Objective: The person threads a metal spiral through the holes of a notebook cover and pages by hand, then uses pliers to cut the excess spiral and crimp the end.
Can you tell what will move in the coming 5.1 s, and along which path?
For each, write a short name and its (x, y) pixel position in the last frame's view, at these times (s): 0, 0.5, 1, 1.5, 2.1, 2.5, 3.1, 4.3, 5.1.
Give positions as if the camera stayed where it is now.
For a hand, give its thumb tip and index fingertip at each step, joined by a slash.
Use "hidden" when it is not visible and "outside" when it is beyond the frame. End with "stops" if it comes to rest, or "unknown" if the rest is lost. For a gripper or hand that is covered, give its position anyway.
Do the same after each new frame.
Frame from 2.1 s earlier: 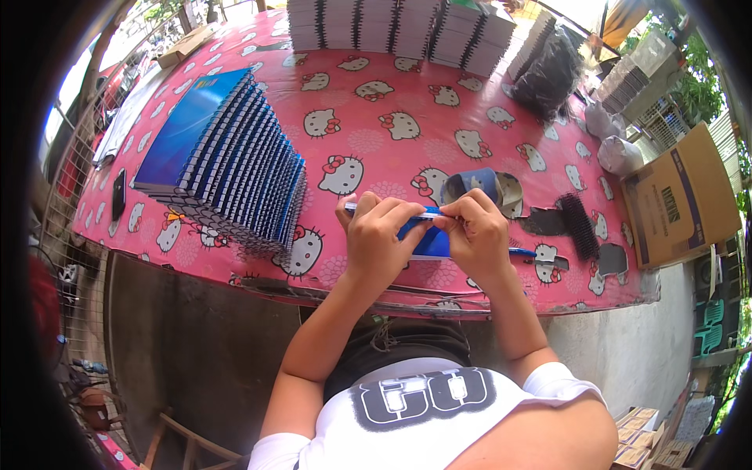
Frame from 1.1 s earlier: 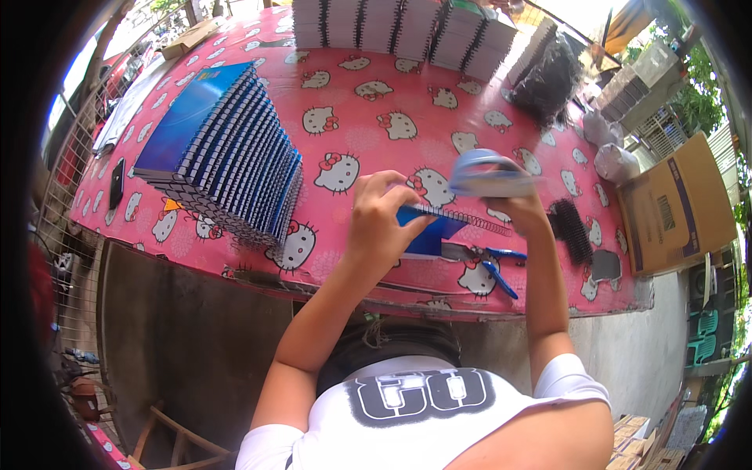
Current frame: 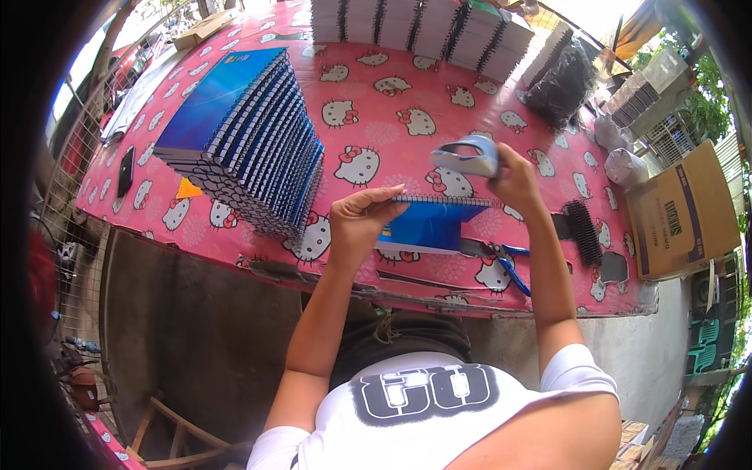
blue slide sandal: (470, 157) (487, 185) stops
blue-handled pliers: (505, 258) (510, 245) (457, 262) (514, 240) stops
blue pocket notebook: (429, 221) (411, 214) (406, 218) (213, 92) (213, 100) stops
blue pocket notebook: hidden (448, 228) (448, 228) (448, 228) (417, 220) (408, 217) (426, 219) stops
black metal spiral: (441, 201) (437, 219) (434, 223) (200, 62) hidden hidden hidden hidden hidden
black metal spiral: hidden hidden hidden hidden hidden hidden hidden (520, 211) (484, 214)
left hand: (402, 206)/(397, 183) (429, 256)/(427, 244) (413, 248)/(416, 242) (149, 112)/(147, 128) (103, 148)/(101, 139) (311, 264)/(327, 218) (390, 208)/(400, 168) (436, 215)/(436, 209) (441, 215)/(434, 203)
right hand: (488, 177)/(490, 157) (496, 276)/(506, 248) (453, 280)/(438, 273) (500, 245)/(518, 224) (393, 250)/(372, 233) (404, 240)/(389, 230) (465, 212)/(477, 187) (504, 221)/(501, 204) (463, 224)/(461, 208)

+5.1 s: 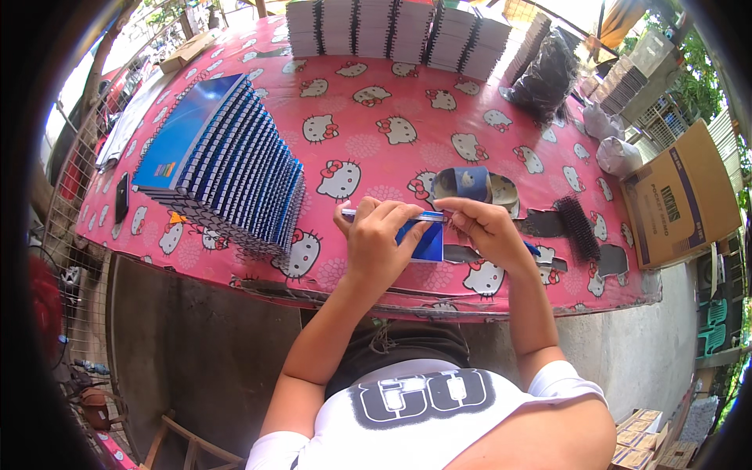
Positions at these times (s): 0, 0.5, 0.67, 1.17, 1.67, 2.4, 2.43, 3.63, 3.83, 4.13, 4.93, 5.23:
blue slide sandal: (475, 188) (475, 188) (475, 188) (478, 190) (529, 188) (424, 171) (432, 163) (456, 175) stops
blue-handled pliers: (529, 249) (529, 249) (529, 249) (529, 249) (529, 249) (529, 249) (529, 249) (425, 265) (423, 268) (417, 284) hidden hidden
blue pocket notebook: (405, 226) (404, 227) (403, 228) (413, 227) (419, 228) (404, 234) (404, 231) (385, 220) (387, 221) (386, 223) (173, 152) (192, 128)
black metal spiral: (468, 220) (451, 219) (450, 219) (469, 229) (462, 226) (423, 222) (417, 216) (408, 217) (409, 218) (405, 223) (282, 149) (230, 119)
left hand: (423, 223)/(416, 212) (420, 225)/(418, 214) (418, 227)/(417, 216) (430, 230)/(427, 217) (434, 229)/(421, 213) (371, 212)/(371, 196) (373, 210)/(373, 194) (392, 252)/(395, 239) (389, 255)/(390, 244) (385, 253)/(384, 245) (130, 118)/(108, 106) (113, 155)/(152, 136)
right hand: (447, 231)/(444, 215) (432, 227)/(443, 210) (431, 226)/(440, 213) (504, 193)/(503, 180) (479, 204)/(481, 186) (452, 183)/(454, 167) (461, 178)/(464, 163) (428, 281)/(433, 252) (422, 284)/(425, 258) (423, 281)/(416, 273) (200, 105)/(136, 72) (218, 80)/(233, 55)

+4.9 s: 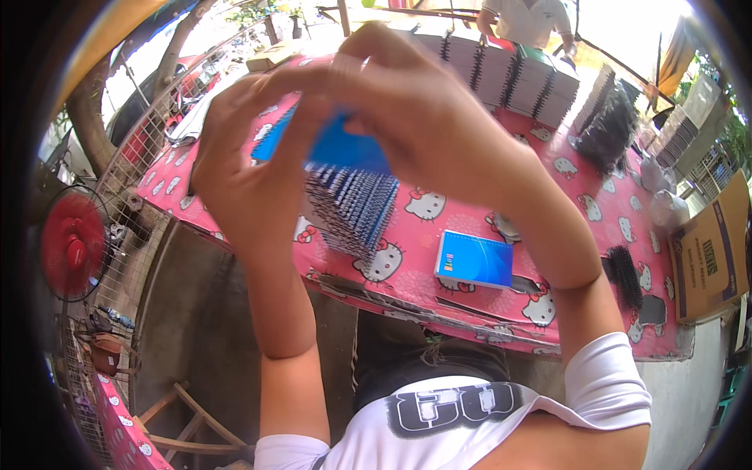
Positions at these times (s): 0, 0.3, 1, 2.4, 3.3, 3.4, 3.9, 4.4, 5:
blue slide sandal: (508, 223) (508, 223) (508, 223) (508, 223) (508, 223) (508, 223) (508, 223) (508, 223) (534, 213)
blue pocket notebook: (329, 141) (313, 127) stops
black metal spiral: (396, 164) (354, 129) (339, 126) stops
black metal spiral: hidden hidden hidden hidden (554, 252) (538, 258) (528, 261) (523, 259) (535, 263)
left hand: (284, 98)/(255, 79) (230, 127)/(264, 124) (389, 300)/(377, 241) (474, 257)/(475, 235) (497, 254)/(491, 242) (499, 254)/(492, 243) (499, 257)/(494, 246) (493, 260)/(491, 247) (499, 260)/(496, 248)
right hand: (360, 111)/(309, 61) (343, 91)/(355, 72) (451, 281)/(439, 265) (485, 269)/(495, 252) (546, 258)/(546, 243) (527, 264)/(529, 247) (517, 262)/(517, 252) (507, 257)/(515, 252) (550, 217)/(551, 201)

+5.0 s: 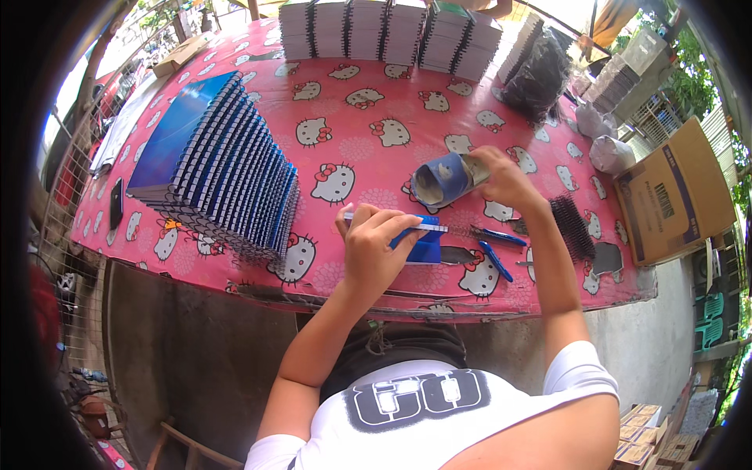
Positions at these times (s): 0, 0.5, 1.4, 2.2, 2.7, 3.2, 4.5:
blue slide sandal: (451, 177) (516, 188) (459, 178) (439, 189) (439, 189) (439, 189) (470, 181)
black metal spiral: (463, 231) (465, 236) (461, 222) (432, 215) (428, 214) stops
left hand: (421, 234)/(415, 222) (427, 234)/(415, 221) (418, 222)/(403, 210) (409, 223)/(396, 210) (411, 226)/(403, 208) (407, 228)/(403, 213) (392, 215)/(377, 198)
right hand: (477, 176)/(475, 159) (477, 209)/(474, 190) (473, 196)/(473, 177) (434, 217)/(434, 206) (427, 221)/(431, 211) (421, 220)/(429, 215) (450, 203)/(445, 185)

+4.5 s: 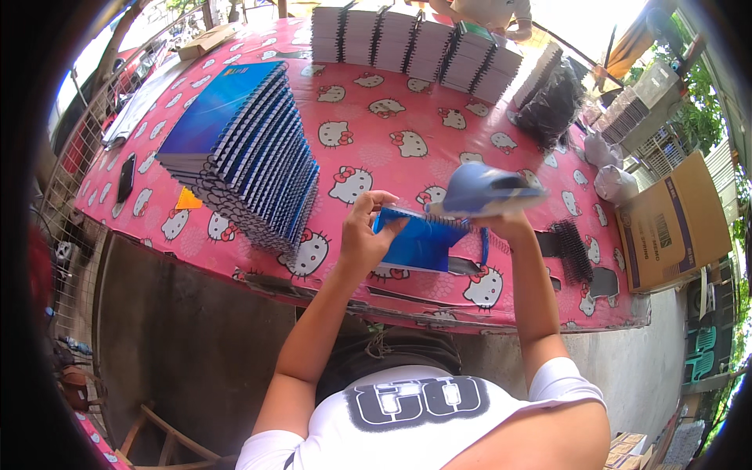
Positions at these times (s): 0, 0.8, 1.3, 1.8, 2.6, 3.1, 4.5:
blue slide sandal: (488, 193) (443, 170) (452, 183) stops
blue-handled pliers: (484, 243) (484, 243) (487, 233) (444, 265) (505, 241) stops
blue pocket notebook: (419, 239) (419, 236) (403, 226) (400, 225) (204, 110) (213, 107) (210, 106)
blue pocket notebook: hidden hidden (437, 240) (437, 240) (437, 240) (437, 240) (414, 205)
black metal spiral: (439, 219) (429, 211) (423, 236) (422, 225) (187, 92) (193, 88) hidden
left hand: (409, 219)/(395, 201) (389, 218)/(388, 202) (412, 258)/(406, 252) (410, 253)/(406, 243) (149, 122)/(147, 127) (137, 112)/(170, 109) (359, 210)/(362, 209)
right hand: (464, 213)/(461, 195) (462, 188)/(460, 163) (480, 247)/(497, 226) (447, 284)/(454, 253) (425, 257)/(433, 228) (276, 22)/(274, 53) (408, 230)/(397, 210)

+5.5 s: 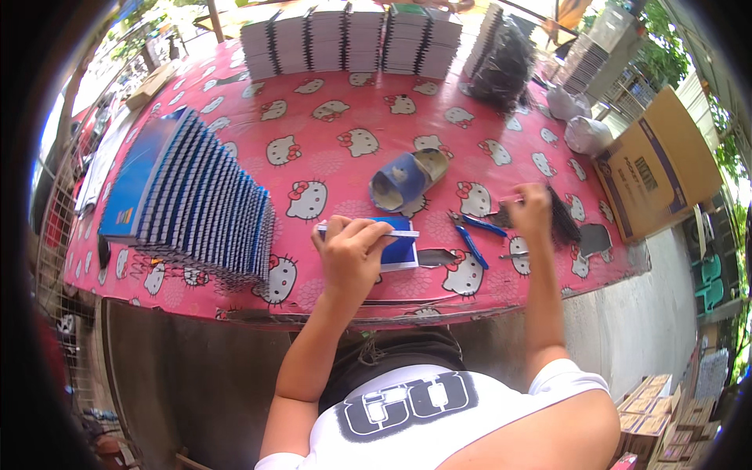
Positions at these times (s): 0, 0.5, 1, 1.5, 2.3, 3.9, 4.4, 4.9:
blue slide sandal: (408, 177) (408, 177) (408, 177) (408, 177) (408, 177) (380, 182) (454, 174) (454, 174)
blue-handled pliers: (471, 231) (471, 231) (471, 231) (471, 231) (471, 231) (471, 231) (471, 231) (418, 274)
blue pocket notebook: (376, 234) (376, 236) (375, 235) (374, 232) (373, 234) (371, 239) (358, 221) (365, 237)
black metal spiral: (517, 202) (507, 216) (444, 226) (431, 231) (415, 231) (391, 220) (373, 209) (383, 237)
left hand: (391, 239)/(386, 231) (391, 241)/(391, 227) (394, 241)/(393, 230) (394, 238)/(393, 225) (389, 240)/(388, 230) (345, 226)/(335, 200) (368, 237)/(354, 223) (380, 262)/(367, 254)
right hand: (499, 205)/(510, 195) (506, 215)/(505, 193) (434, 232)/(430, 222) (418, 237)/(415, 224) (403, 233)/(411, 228) (406, 198)/(394, 179) (468, 221)/(486, 187) (431, 287)/(430, 256)

